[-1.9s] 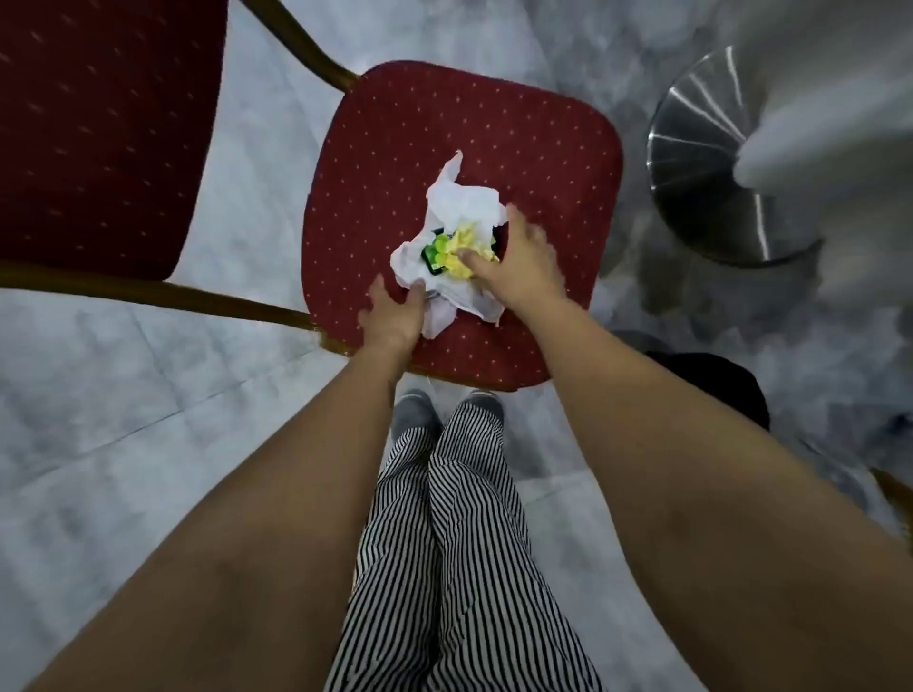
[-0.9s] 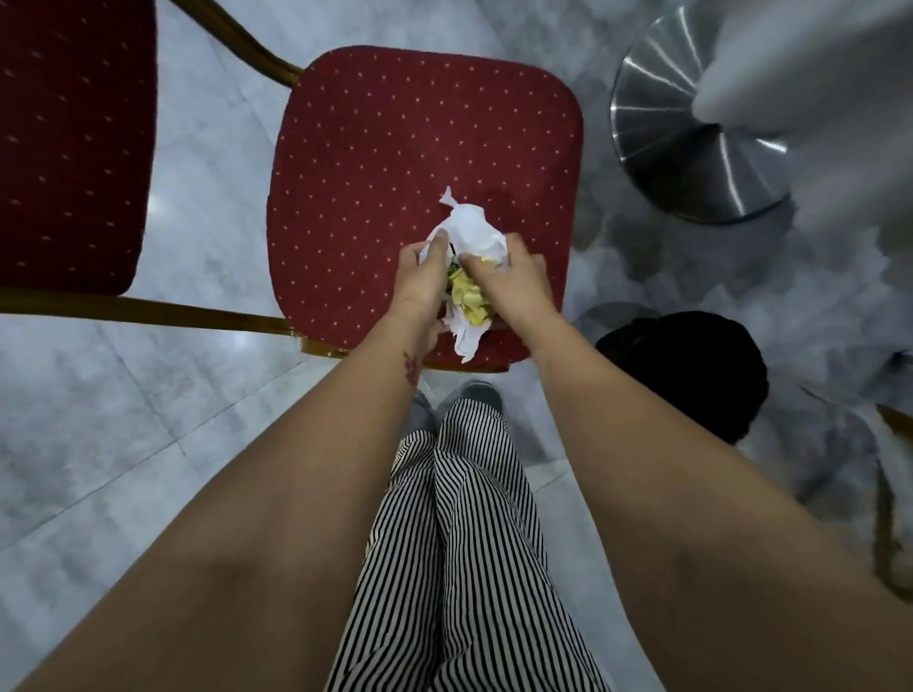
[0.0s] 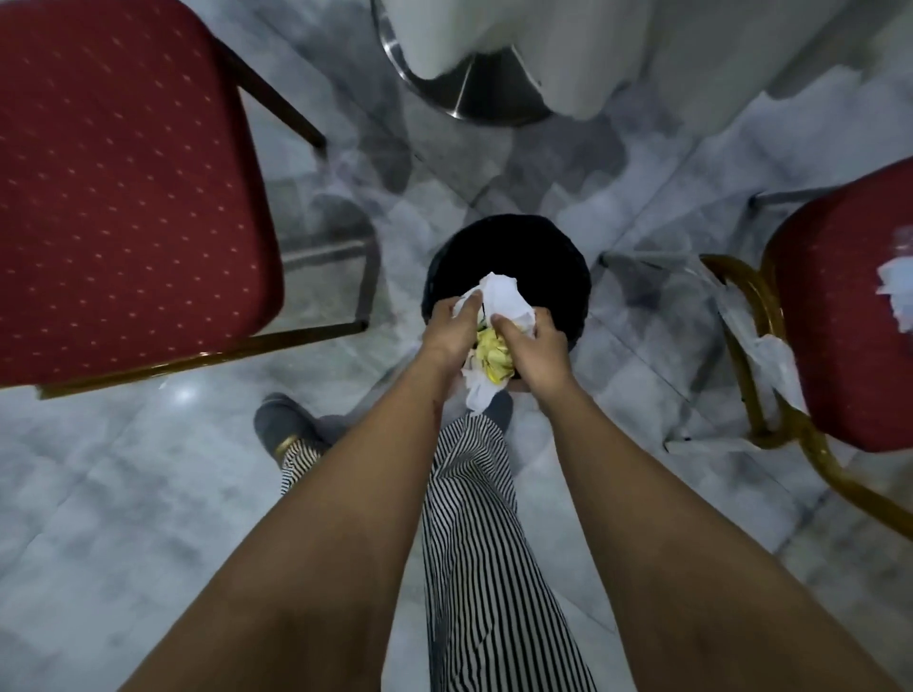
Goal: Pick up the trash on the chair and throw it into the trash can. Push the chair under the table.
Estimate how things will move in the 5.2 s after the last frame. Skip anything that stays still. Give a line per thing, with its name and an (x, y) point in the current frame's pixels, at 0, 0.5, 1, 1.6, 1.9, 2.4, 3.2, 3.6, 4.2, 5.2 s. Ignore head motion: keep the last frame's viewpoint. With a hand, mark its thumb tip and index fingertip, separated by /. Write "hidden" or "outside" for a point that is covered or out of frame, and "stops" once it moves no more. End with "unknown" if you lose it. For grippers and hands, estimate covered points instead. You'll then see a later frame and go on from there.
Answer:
crumpled tissue with yellow-green wrapper: (494, 340) (486, 296) stops
clear plastic bottle with white tissue: (899, 290) (899, 290) (899, 290) (899, 290) (899, 290) (882, 284) (790, 282) (595, 292) (508, 291) (508, 306)
left hand: (483, 290)/(488, 311) (497, 269)/(494, 281) (580, 301)/(543, 294) (908, 339)/(835, 301) outside/(874, 282) outside/(885, 270) (866, 278)/(845, 292) (619, 293)/(616, 316) (511, 294)/(513, 300) (349, 472)/(264, 392)
right hand: (493, 312)/(508, 318) (552, 294)/(568, 290) (637, 355)/(658, 342) outside outside outside (858, 301)/(871, 279) (617, 317)/(647, 290) (514, 301)/(537, 280) (523, 419)/(543, 301)

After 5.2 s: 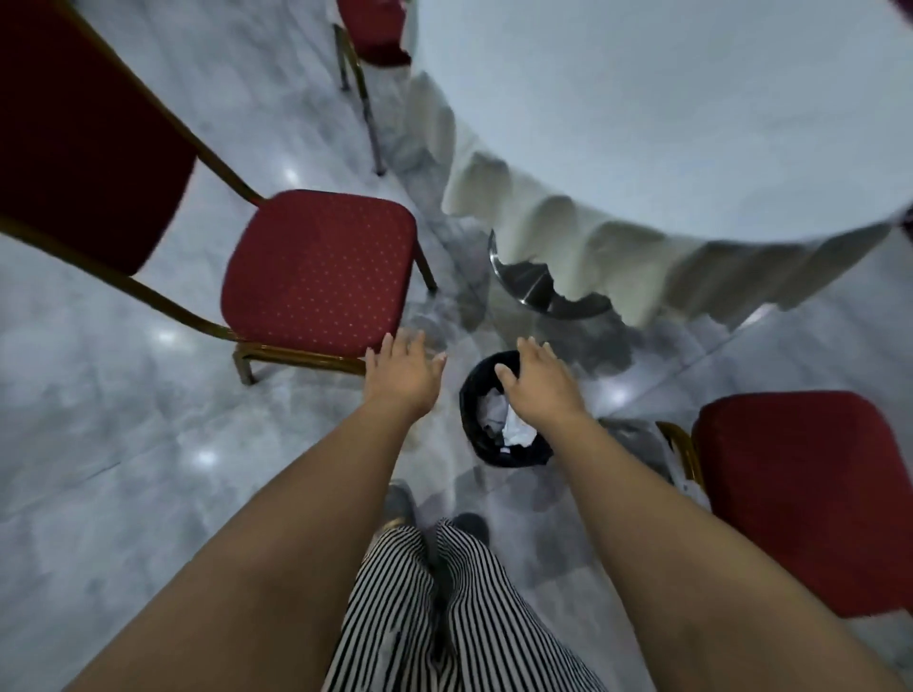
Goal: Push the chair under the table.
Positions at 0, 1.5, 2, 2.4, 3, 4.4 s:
red chair with gold frame: (278, 264) (278, 264) (278, 264) (309, 262) stops
left hand: (435, 348)/(412, 326) outside outside outside outside outside
right hand: (498, 362)/(519, 334) outside outside outside outside outside

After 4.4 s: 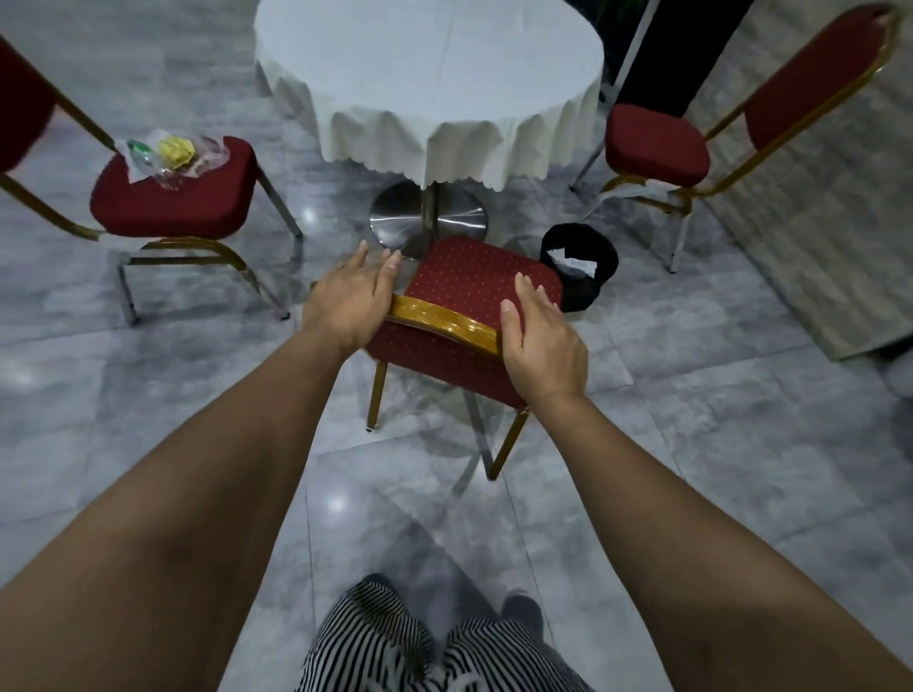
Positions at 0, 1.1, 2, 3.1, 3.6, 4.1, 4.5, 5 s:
red chair with gold frame: (456, 328) (482, 337) (474, 277) (461, 239) (461, 230) (461, 227) (402, 267) (402, 267)
left hand: (397, 259)/(395, 247) (537, 325)/(507, 280) (502, 196)/(477, 173) (464, 112)/(447, 98) (461, 98)/(445, 87) (461, 97)/(445, 87) (530, 102)/(505, 88) (673, 129)/(650, 116)
right hand: (513, 301)/(524, 274) (634, 324)/(624, 288) (578, 197)/(568, 180) (530, 115)/(527, 107) (529, 103)/(526, 90) (530, 105)/(538, 93) (583, 136)/(593, 125) (719, 171)/(729, 157)

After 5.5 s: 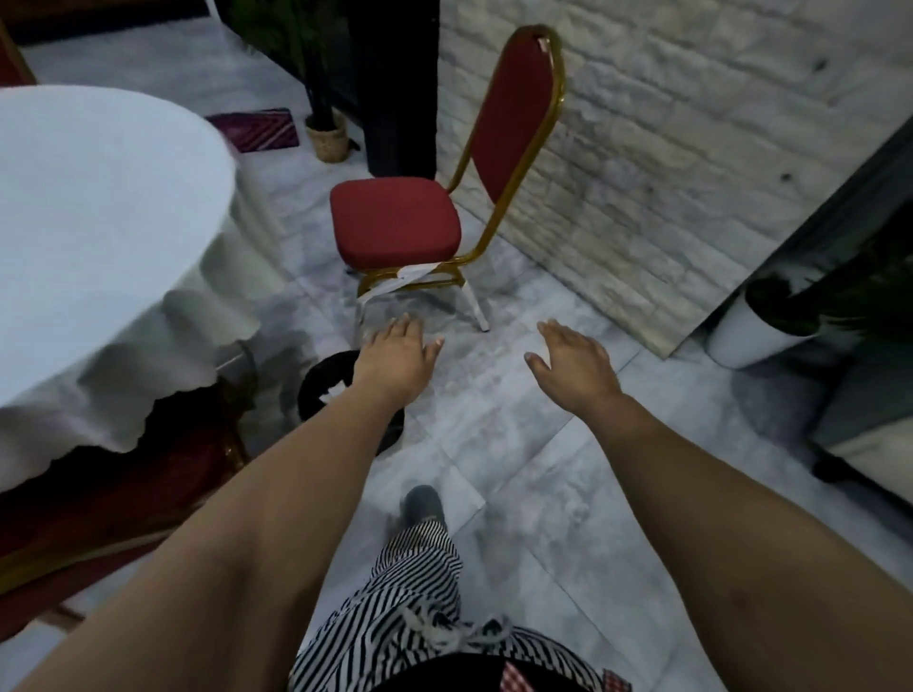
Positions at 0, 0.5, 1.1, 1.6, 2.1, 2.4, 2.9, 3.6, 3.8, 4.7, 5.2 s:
red chair with gold frame: (428, 218) (428, 218) (428, 218) (428, 218) (427, 210) (425, 213) (416, 212) (374, 214) (359, 215) (335, 209) (307, 213)
left hand: (436, 338)/(415, 320) (505, 210)/(489, 198) (556, 125)/(534, 123) (562, 75)/(537, 74) (555, 55)/(530, 57) (551, 51)/(527, 57) (550, 47)/(519, 53) (491, 48)/(464, 47) (473, 44)/(445, 46) (433, 42)/(408, 49) (388, 45)/(366, 59)
right hand: (530, 350)/(543, 321) (570, 215)/(582, 199) (599, 113)/(600, 100) (574, 49)/(571, 36) (544, 32)/(538, 20) (539, 27)/(527, 24) (530, 28)/(513, 24) (473, 25)/(457, 21) (453, 24)/(436, 21) (420, 16)/(397, 23) (381, 19)/(358, 23)

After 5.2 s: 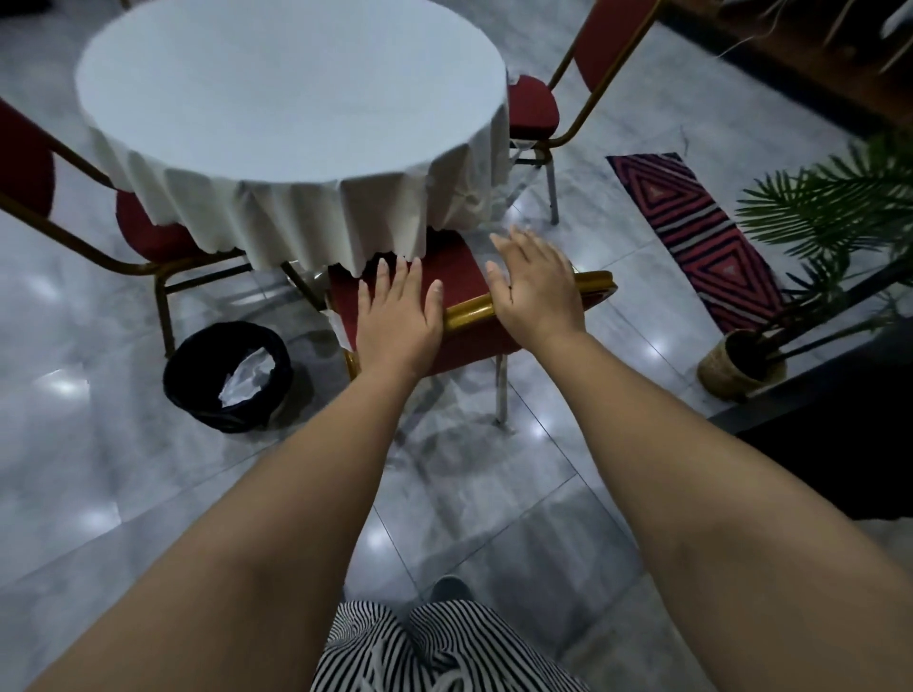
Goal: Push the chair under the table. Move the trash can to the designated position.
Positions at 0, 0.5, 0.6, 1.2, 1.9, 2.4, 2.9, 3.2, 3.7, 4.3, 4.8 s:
red chair with gold frame: (464, 314) (453, 294) (451, 292) (450, 284) (428, 316) stops
black lined trash can: (228, 375) (228, 375) (228, 375) (228, 375) (228, 375) (228, 375) (228, 375) (228, 375) (228, 368) (217, 361) (187, 344)
left hand: (431, 284)/(412, 259) (415, 241)/(397, 218) (411, 235)/(393, 211) (405, 219)/(390, 198) (266, 278)/(241, 255) (99, 344)/(80, 332) (121, 332)/(101, 328) (147, 350)/(127, 349) (181, 368)/(162, 372) (150, 350)/(148, 365) (110, 308)/(96, 321)
right hand: (492, 263)/(497, 237) (473, 217)/(478, 195) (470, 210)/(475, 188) (467, 196)/(470, 176) (350, 245)/(378, 221) (200, 334)/(223, 305) (190, 327)/(214, 309) (215, 340)/(240, 327) (253, 357)/(277, 341) (256, 343)/(275, 344) (231, 327)/(267, 332)

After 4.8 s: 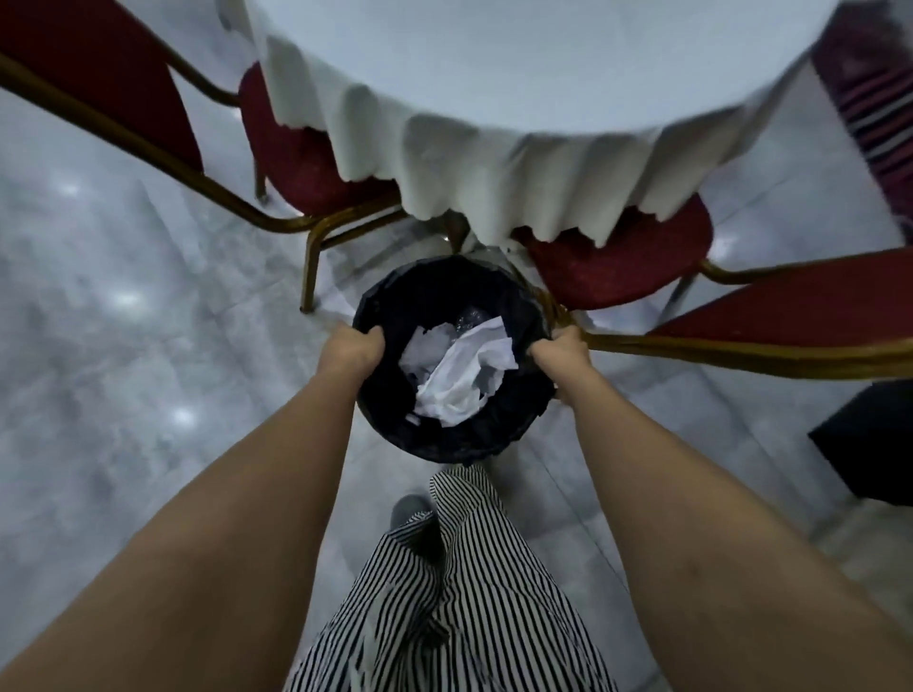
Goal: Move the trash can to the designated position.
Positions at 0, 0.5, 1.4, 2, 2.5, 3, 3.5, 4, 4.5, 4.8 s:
black lined trash can: (452, 360) (537, 443) outside outside outside outside outside outside outside outside
left hand: (378, 327)/(348, 336) (479, 370)/(452, 385) outside/(865, 460) outside outside outside outside outside outside outside
right hand: (530, 352)/(548, 343) (656, 475)/(704, 466) outside outside outside outside outside outside outside outside

